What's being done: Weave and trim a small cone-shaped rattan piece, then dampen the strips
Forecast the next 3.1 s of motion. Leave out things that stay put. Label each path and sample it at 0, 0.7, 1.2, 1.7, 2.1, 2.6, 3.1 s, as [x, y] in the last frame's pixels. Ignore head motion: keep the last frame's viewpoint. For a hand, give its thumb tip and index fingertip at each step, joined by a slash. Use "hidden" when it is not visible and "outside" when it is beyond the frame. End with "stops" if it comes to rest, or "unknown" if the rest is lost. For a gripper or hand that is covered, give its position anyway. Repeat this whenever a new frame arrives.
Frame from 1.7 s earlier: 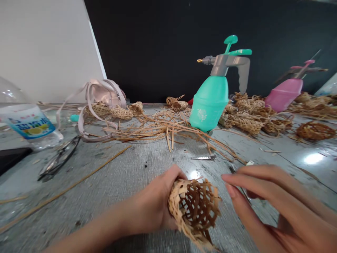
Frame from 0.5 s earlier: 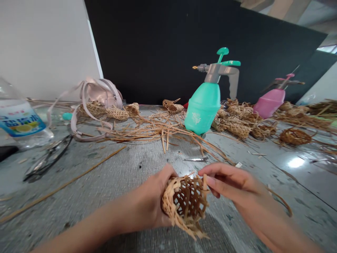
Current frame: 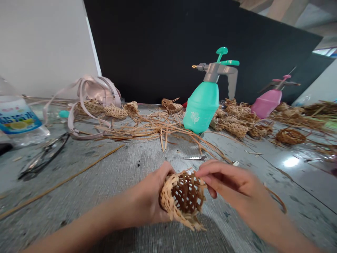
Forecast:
cone-shaped woven rattan piece: [183, 197] [184, 205] [189, 213] [186, 207] [186, 208] stops
left hand: [185, 227]/[177, 189] [184, 226]/[179, 192] [180, 225]/[182, 194] [183, 228]/[180, 193] [181, 226]/[180, 193] [181, 224]/[181, 193] [180, 229]/[183, 196]
right hand: [203, 178]/[196, 182] [201, 184]/[203, 181] [221, 177]/[205, 180] [223, 193]/[210, 189] [221, 185]/[212, 189] [212, 190]/[220, 203] [209, 189]/[203, 189]

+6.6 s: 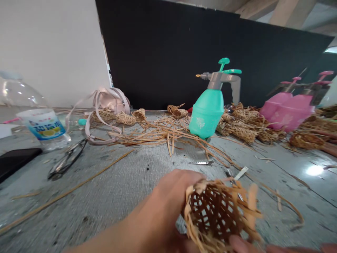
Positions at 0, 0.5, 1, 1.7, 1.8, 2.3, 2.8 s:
cone-shaped woven rattan piece: [219, 216] [183, 197] [186, 206] [185, 212] [185, 215] [186, 222] [190, 224]
left hand: [213, 250]/[220, 191] [202, 211]/[198, 187] [200, 221]/[194, 230] [194, 221]/[194, 222] [192, 231]/[190, 235] [204, 223]/[199, 231] [208, 219]/[210, 216]

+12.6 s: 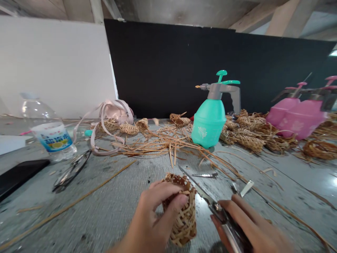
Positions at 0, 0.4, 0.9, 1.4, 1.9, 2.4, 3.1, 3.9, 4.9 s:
cone-shaped woven rattan piece: [181, 211] [173, 217] [172, 218] [176, 221] [179, 221] [178, 219] [187, 209] [176, 200] [175, 197]
large metal scissors: hidden [235, 189] [227, 208] [236, 215] [234, 223] [234, 224] [228, 189] [223, 193] hidden
left hand: [182, 195]/[189, 204] [181, 198]/[177, 200] [181, 210]/[178, 198] [186, 219]/[178, 200] [184, 229]/[180, 207] [187, 228]/[180, 208] [183, 221]/[200, 189] [170, 199]/[179, 183] [166, 200]/[175, 184]

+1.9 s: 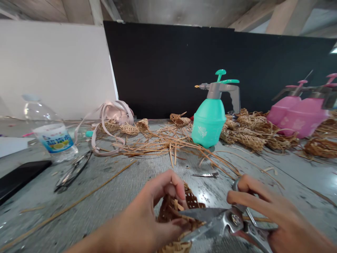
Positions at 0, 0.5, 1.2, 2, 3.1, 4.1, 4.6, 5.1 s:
cone-shaped woven rattan piece: [179, 219] [178, 217] [187, 207] [176, 199] [175, 195] [175, 198] stops
large metal scissors: [234, 220] [234, 222] [227, 188] [224, 193] hidden [223, 198] [223, 201] [223, 198]
left hand: [183, 227]/[179, 205] [187, 226]/[179, 206] [183, 219]/[199, 187] [170, 198]/[178, 181] [166, 199]/[175, 182] [169, 201]/[176, 185] [171, 201]/[177, 186] [171, 206]/[179, 179]
right hand: [231, 221]/[227, 207] [237, 217]/[226, 204] [224, 199]/[224, 184] [242, 196]/[223, 184] unknown

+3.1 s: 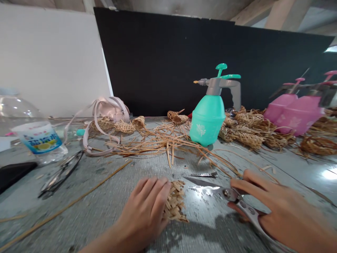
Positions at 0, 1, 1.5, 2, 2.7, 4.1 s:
large metal scissors: hidden [223, 203] [223, 206] [223, 202] [223, 197] [225, 192]
left hand: [163, 205]/[172, 187] [166, 207]/[174, 190] [168, 207]/[175, 191] [169, 213]/[177, 184] [169, 217]/[180, 190] [160, 200]/[164, 174]

